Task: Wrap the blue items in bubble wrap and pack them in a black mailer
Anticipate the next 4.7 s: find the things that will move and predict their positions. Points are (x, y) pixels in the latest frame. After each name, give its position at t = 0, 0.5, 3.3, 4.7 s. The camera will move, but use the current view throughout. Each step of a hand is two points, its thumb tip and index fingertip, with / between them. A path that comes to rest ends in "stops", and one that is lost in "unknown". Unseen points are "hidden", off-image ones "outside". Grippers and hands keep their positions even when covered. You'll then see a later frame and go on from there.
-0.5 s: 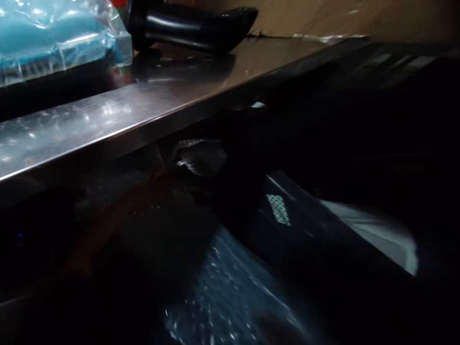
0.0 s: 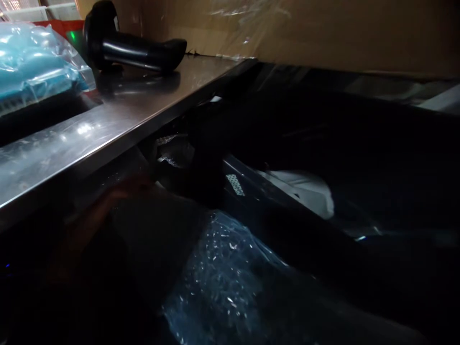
clear bubble wrap sheet: (226, 283) (185, 311) hidden outside
left hand: (153, 195)/(151, 196) (145, 216)/(141, 215) unknown

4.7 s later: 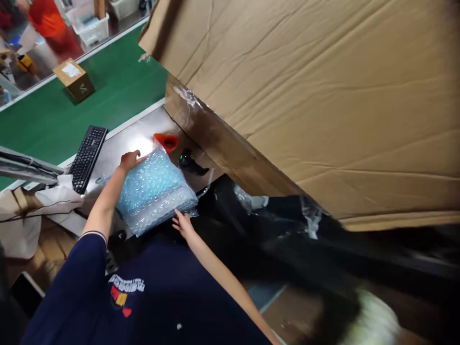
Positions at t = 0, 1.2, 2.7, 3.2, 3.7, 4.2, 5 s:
blue items in clear padded packaging: (149, 184) (149, 184) (149, 164) (153, 191) (149, 194) stops
clear bubble wrap sheet: (155, 194) (163, 198) (138, 165) (149, 192) (149, 197) (146, 193) (156, 189)
left hand: (144, 160)/(140, 157) (160, 257)/(165, 261) (112, 187)/(110, 190) (147, 197)/(143, 194) (116, 213)/(116, 208) (142, 197)/(137, 191) (158, 181)/(143, 172)

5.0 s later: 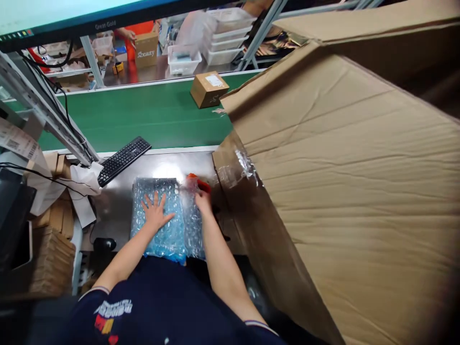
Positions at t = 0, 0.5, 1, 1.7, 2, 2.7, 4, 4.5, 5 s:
blue items in clear padded packaging: (160, 218) (160, 218) (158, 215) (151, 212) (152, 212) (147, 215) (156, 213) (149, 208) (146, 206)
clear bubble wrap sheet: (167, 218) (157, 215) (158, 214) (151, 210) (151, 210) (147, 214) (154, 212) (147, 206) (143, 204)
orange tape dispenser: (199, 184) (199, 184) (199, 184) (199, 184) (195, 187) (180, 204) (173, 193) (181, 200) (179, 198)
left hand: (173, 214)/(164, 196) (169, 214)/(164, 197) (169, 211)/(167, 201) (159, 216)/(157, 195) (157, 218)/(152, 201) (170, 181)/(170, 187) (153, 178)/(149, 174) (162, 200)/(163, 199) (163, 207)/(162, 209)

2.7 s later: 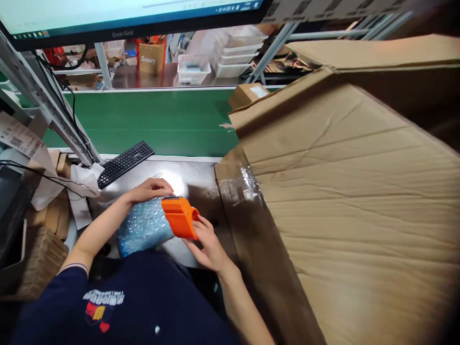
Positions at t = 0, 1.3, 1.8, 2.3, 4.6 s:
blue items in clear padded packaging: (146, 224) (153, 218) (147, 214) (144, 213) (144, 204)
clear bubble wrap sheet: (146, 223) (150, 215) (144, 212) (143, 212) (143, 202)
orange tape dispenser: (181, 218) (177, 207) (183, 213) (177, 206) hidden
left hand: (172, 192)/(172, 197) (153, 184)/(149, 179) (161, 208)/(162, 206) (161, 214)/(160, 216) (172, 221)/(177, 224)
right hand: (184, 238)/(179, 234) (176, 205)/(175, 215) (182, 211)/(177, 219) (175, 206)/(173, 211) (172, 230)/(174, 231)

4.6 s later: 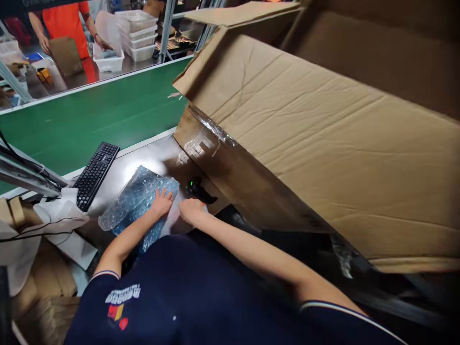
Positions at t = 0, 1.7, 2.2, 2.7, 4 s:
blue items in clear padded packaging: (140, 205) (150, 219) (147, 218) (147, 218) (154, 215)
clear bubble wrap sheet: (139, 203) (150, 219) (146, 217) (146, 217) (151, 214)
orange tape dispenser: hidden (159, 235) (149, 234) (154, 233) (166, 246)
left hand: (171, 204)/(176, 204) (115, 211)/(115, 214) (110, 221)/(100, 218) (137, 244)/(141, 247) (139, 232)/(132, 226)
right hand: (178, 211)/(180, 211) (163, 251)/(163, 246) (147, 246)/(149, 246) (152, 241)/(149, 244) (163, 251)/(164, 250)

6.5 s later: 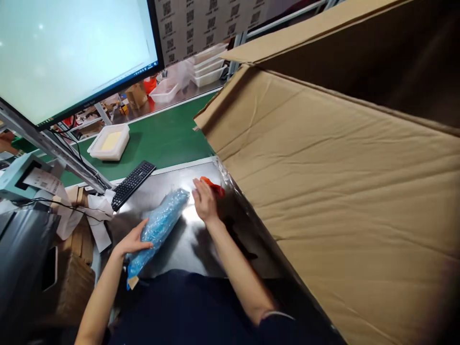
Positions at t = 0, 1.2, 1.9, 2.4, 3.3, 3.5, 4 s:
blue items in clear padded packaging: (156, 233) (148, 225) (142, 230) (123, 260) (123, 251) (122, 249) (125, 243)
clear bubble wrap sheet: (156, 232) (148, 223) (142, 229) (123, 258) (123, 249) (121, 247) (125, 242)
left hand: (152, 244)/(150, 217) (122, 209)/(130, 209) (132, 214)/(126, 207) (118, 252)/(125, 244) (145, 252)/(145, 238) (144, 256)/(145, 241) (151, 259)/(153, 247)
right hand: (190, 188)/(187, 179) (156, 200)/(159, 190) unknown

